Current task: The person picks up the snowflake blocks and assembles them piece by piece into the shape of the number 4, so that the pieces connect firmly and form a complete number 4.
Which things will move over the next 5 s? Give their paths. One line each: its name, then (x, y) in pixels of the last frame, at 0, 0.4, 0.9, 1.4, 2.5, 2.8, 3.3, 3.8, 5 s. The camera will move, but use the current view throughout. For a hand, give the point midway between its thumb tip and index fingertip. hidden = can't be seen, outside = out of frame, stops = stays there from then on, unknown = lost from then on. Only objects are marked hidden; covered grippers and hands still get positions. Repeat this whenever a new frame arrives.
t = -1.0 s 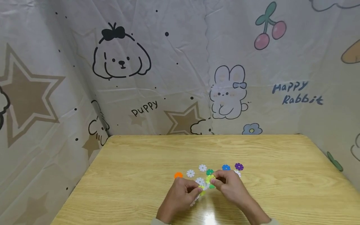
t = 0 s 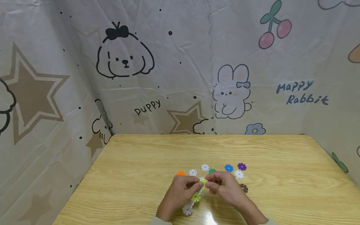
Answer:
white and yellow-green snowflake block chain: (195, 198) (190, 196) (185, 193) (184, 193) (186, 195) (187, 196) (189, 198) (192, 198) (195, 195)
yellow-green snowflake block: (204, 183) (198, 181) (191, 178) (190, 177) (194, 180) (195, 181) (197, 183) (200, 184) (202, 185)
white snowflake block: hidden (195, 195) (195, 195) (195, 195) (200, 192) (202, 190) (207, 179) (206, 178) (205, 182)
left hand: (202, 182) (196, 178) (191, 176) (189, 175) (193, 179) (194, 179) (196, 182) (199, 184) (200, 186)
right hand: (204, 180) (201, 180) (194, 188) (193, 195) (201, 193) (203, 189) (207, 181) (208, 178) (208, 182)

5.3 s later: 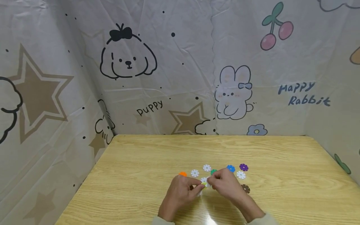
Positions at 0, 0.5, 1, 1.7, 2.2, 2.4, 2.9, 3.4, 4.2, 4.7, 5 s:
white and yellow-green snowflake block chain: (199, 194) (194, 196) (188, 196) (186, 195) (187, 195) (187, 195) (187, 196) (187, 197) (189, 199) stops
yellow-green snowflake block: (204, 185) (200, 183) (194, 179) (193, 178) (193, 177) (193, 178) (193, 178) (194, 181) (197, 183) stops
white snowflake block: (207, 182) (204, 178) (199, 176) (197, 174) (197, 174) (197, 174) (197, 174) (198, 176) (201, 178) (203, 179) (203, 180)
white snowflake block: (204, 181) (204, 181) (204, 181) (204, 181) (204, 181) (204, 181) (204, 181) (207, 181) (212, 172) (209, 173) (208, 174)
left hand: (202, 186) (200, 183) (195, 180) (193, 178) (193, 178) (194, 178) (194, 179) (195, 181) (197, 183) stops
right hand: (209, 183) (208, 179) (205, 174) (203, 177) (202, 182) (203, 183) (204, 180) (206, 181) (210, 170) stops

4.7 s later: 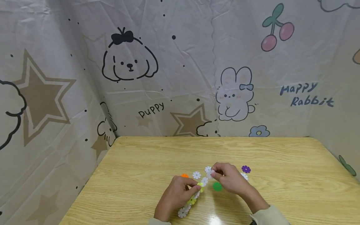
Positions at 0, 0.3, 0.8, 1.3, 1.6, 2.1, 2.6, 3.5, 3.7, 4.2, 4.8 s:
white and yellow-green snowflake block chain: (192, 202) (192, 202) (192, 201) (191, 200) (194, 198) (195, 196) (197, 195) (205, 183) (205, 183) (202, 182) (191, 180)
yellow-green snowflake block: (200, 186) (201, 187) (202, 186) (200, 184) (201, 182) (201, 180) (201, 179) (208, 170) (207, 170) (203, 168) (192, 167)
white snowflake block: (204, 181) (205, 182) (205, 182) (205, 180) (205, 178) (205, 175) (204, 174) (212, 164) (210, 163) (204, 162) (192, 160)
white snowflake block: (211, 174) (210, 176) (210, 176) (209, 174) (209, 171) (208, 168) (206, 167) (213, 156) (211, 156) (205, 155) (192, 153)
left hand: (200, 186) (201, 186) (201, 185) (199, 183) (200, 181) (201, 180) (201, 179) (204, 192) (204, 193) (201, 192) (192, 189)
right hand: (210, 173) (210, 174) (210, 175) (208, 174) (207, 171) (205, 179) (204, 180) (211, 169) (210, 168) (204, 167) (200, 169)

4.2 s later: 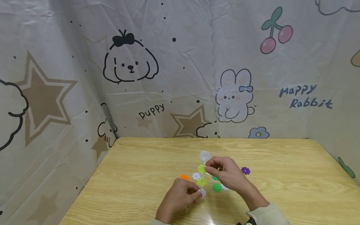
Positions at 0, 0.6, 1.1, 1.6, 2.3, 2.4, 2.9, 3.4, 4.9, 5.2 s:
white and yellow-green snowflake block chain: (201, 182) (191, 181) (184, 180) (179, 178) (175, 177) (175, 177) (176, 176) (181, 176) (188, 176) (189, 176)
yellow-green snowflake block: (202, 169) (191, 168) (184, 167) (177, 164) (172, 163) (172, 163) (174, 164) (179, 163) (186, 163) (188, 163)
white snowflake block: (204, 162) (192, 161) (184, 160) (177, 158) (171, 157) (171, 157) (173, 157) (178, 156) (186, 156) (188, 157)
white snowflake block: (205, 156) (192, 154) (184, 153) (176, 151) (170, 150) (170, 150) (172, 150) (176, 150) (185, 150) (187, 151)
orange snowflake block: (184, 178) (184, 178) (184, 178) (184, 178) (183, 179) (183, 178) (187, 179) (194, 176) stops
left hand: (201, 193) (192, 190) (186, 190) (182, 187) (179, 186) (179, 186) (180, 185) (184, 184) (191, 183) (192, 183)
right hand: (204, 167) (199, 170) (192, 171) (185, 172) (183, 177) (183, 178) (188, 176) (194, 176) (196, 177) (197, 178)

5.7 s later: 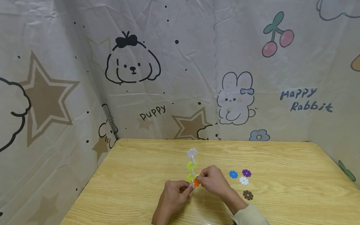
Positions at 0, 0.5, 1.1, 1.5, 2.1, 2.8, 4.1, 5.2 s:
white and yellow-green snowflake block chain: (191, 178) (191, 178) (186, 176) (183, 178) (181, 178) (180, 178) (183, 178) (189, 178)
yellow-green snowflake block: (191, 166) (190, 165) (185, 164) (182, 165) (180, 165) (178, 165) (181, 165) (187, 165)
white snowflake block: (192, 159) (190, 159) (185, 157) (182, 159) (180, 159) (178, 159) (181, 158) (187, 158)
white snowflake block: (192, 153) (189, 153) (184, 151) (181, 152) (179, 152) (177, 152) (180, 151) (186, 151)
orange snowflake block: (196, 182) (195, 182) (191, 181) (189, 182) (187, 182) (186, 183) (189, 183) (194, 184)
left hand: (193, 186) (193, 185) (189, 185) (186, 185) (184, 186) (183, 185) (186, 187) (192, 187)
right hand: (197, 180) (197, 180) (194, 174) (195, 174) (195, 174) (196, 177) (201, 177) (200, 175)

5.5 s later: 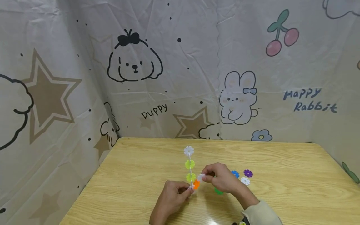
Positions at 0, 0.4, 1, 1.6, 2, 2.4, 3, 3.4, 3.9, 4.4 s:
white and yellow-green snowflake block chain: (191, 178) (191, 177) (191, 177) (193, 180) (190, 183) (190, 183) (188, 185) (185, 186) stops
yellow-green snowflake block: (190, 164) (190, 164) (190, 164) (190, 166) (187, 171) (187, 171) (186, 175) (184, 175) stops
white snowflake block: (190, 158) (190, 157) (189, 157) (189, 160) (185, 164) (186, 165) (185, 169) (183, 170) stops
white snowflake block: (189, 151) (190, 151) (188, 150) (188, 153) (183, 157) (184, 158) (183, 162) (182, 164) stops
orange snowflake block: (196, 185) (196, 185) (197, 184) (199, 187) (198, 190) (197, 190) (195, 191) (192, 191) stops
white snowflake block: (201, 178) (201, 179) (201, 178) (202, 180) (201, 182) (200, 183) (199, 183) (196, 183) stops
left hand: (193, 188) (193, 189) (194, 186) (194, 180) (197, 180) (197, 180) (197, 182) (194, 182) (191, 182) (191, 184)
right hand: (201, 176) (201, 177) (201, 176) (202, 179) (201, 181) (199, 181) (198, 182) (207, 177) (214, 183) (217, 188)

